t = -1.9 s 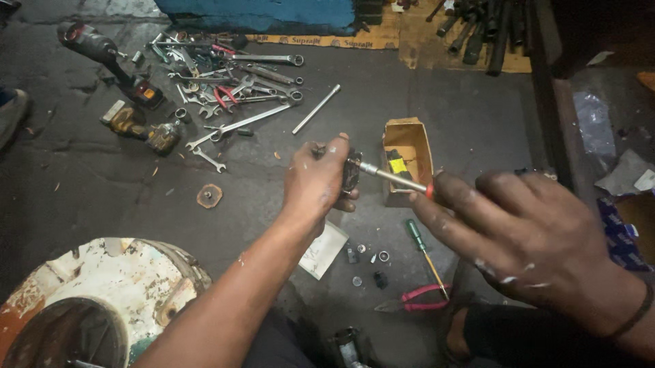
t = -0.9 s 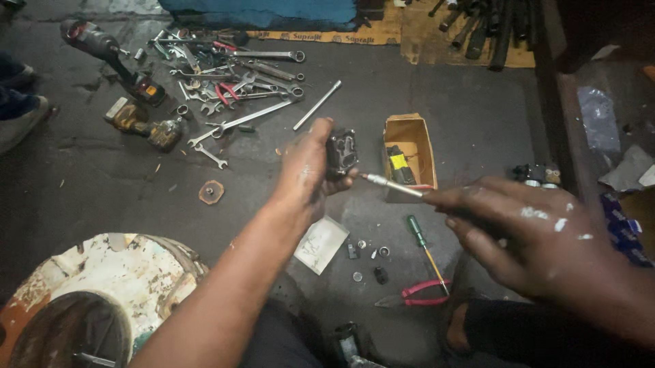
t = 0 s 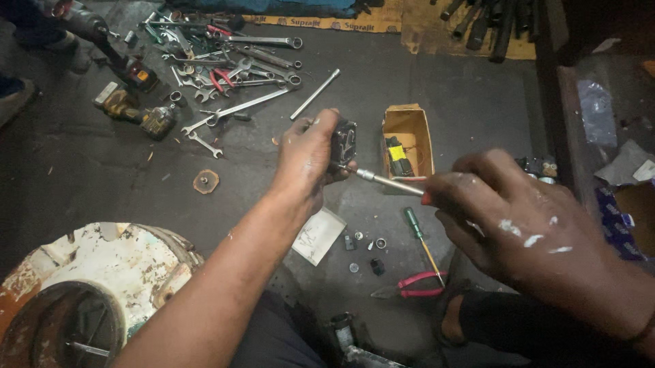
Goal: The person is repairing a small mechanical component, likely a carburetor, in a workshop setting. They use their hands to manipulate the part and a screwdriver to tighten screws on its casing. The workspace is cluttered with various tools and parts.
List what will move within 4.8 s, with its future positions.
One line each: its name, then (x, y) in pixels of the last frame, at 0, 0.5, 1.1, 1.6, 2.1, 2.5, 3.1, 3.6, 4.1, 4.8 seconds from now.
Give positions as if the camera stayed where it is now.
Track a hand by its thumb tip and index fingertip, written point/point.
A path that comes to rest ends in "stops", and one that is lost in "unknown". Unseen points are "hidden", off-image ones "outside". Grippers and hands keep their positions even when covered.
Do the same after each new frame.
small black mechanical component: (343, 145) (346, 151) (342, 146) (344, 147) (341, 148) (335, 146) (336, 150) (333, 148) (328, 146) (337, 158)
socket screwdriver with red and black handle: (426, 195) (426, 194) (427, 183) (426, 187) (422, 186) (417, 186) (417, 190) (411, 185) (410, 192) (412, 207)
left hand: (336, 112)/(336, 124) (338, 115)/(337, 126) (330, 112)/(332, 126) (331, 113)/(335, 127) (329, 115)/(333, 131) (322, 114)/(328, 127) (323, 118)/(326, 131) (321, 117)/(322, 131) (315, 113)/(322, 129) (327, 124)/(330, 139)
right hand: (443, 226)/(435, 186) (456, 200)/(452, 191) (453, 205)/(456, 178) (466, 225)/(466, 190) (464, 199)/(461, 183) (465, 226)/(459, 188) (473, 192)/(464, 194) (463, 223)/(447, 190) (453, 228)/(450, 190) (454, 208)/(442, 205)

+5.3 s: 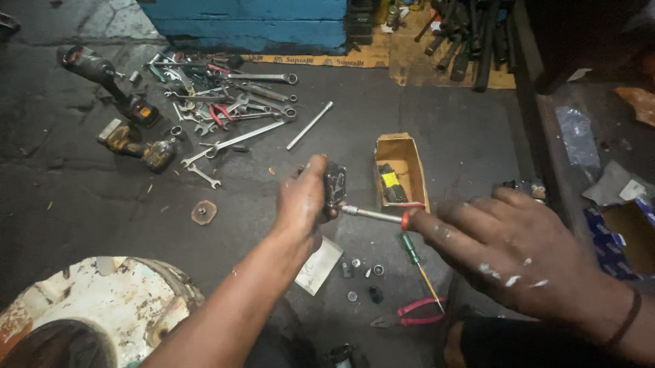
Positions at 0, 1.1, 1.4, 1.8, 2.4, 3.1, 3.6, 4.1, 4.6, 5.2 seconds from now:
left hand: (323, 158)/(330, 173) (312, 156)/(321, 171) (315, 153)/(325, 169) (311, 156)/(325, 177) (314, 142)/(328, 166) (323, 156)/(330, 169) (314, 152)/(330, 174) (308, 153)/(322, 172) (313, 157)/(323, 176) (311, 147)/(321, 167)
right hand: (449, 255)/(418, 215) (417, 251)/(402, 221) (429, 231)/(424, 222) (430, 258)/(402, 224) (420, 251)/(410, 223) (418, 232)/(421, 230) (428, 253)/(394, 223) (411, 221)/(411, 214) (429, 249)/(393, 223) (411, 244)/(408, 216)

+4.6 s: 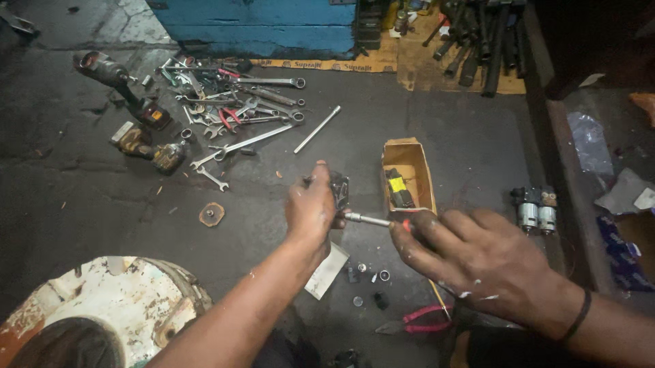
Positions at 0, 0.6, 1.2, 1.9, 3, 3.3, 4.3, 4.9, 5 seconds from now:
socket screwdriver with red and black handle: (404, 226) (404, 230) (400, 238) (404, 227) (404, 236) (402, 243) (392, 237) (401, 228) (408, 230)
left hand: (320, 162)/(330, 181) (319, 152)/(328, 171) (313, 158)/(325, 178) (320, 156)/(330, 177) (325, 165)/(336, 190) (322, 164)/(328, 182) (317, 162)/(325, 178) (323, 149)/(334, 166) (322, 151)/(333, 171)
right hand: (436, 256)/(400, 230) (418, 251)/(415, 223) (407, 251)/(410, 242) (427, 256)/(389, 229) (425, 262)/(387, 234) (407, 255)/(392, 229) (419, 264)/(378, 225) (415, 257)/(389, 222) (427, 254)/(387, 224)

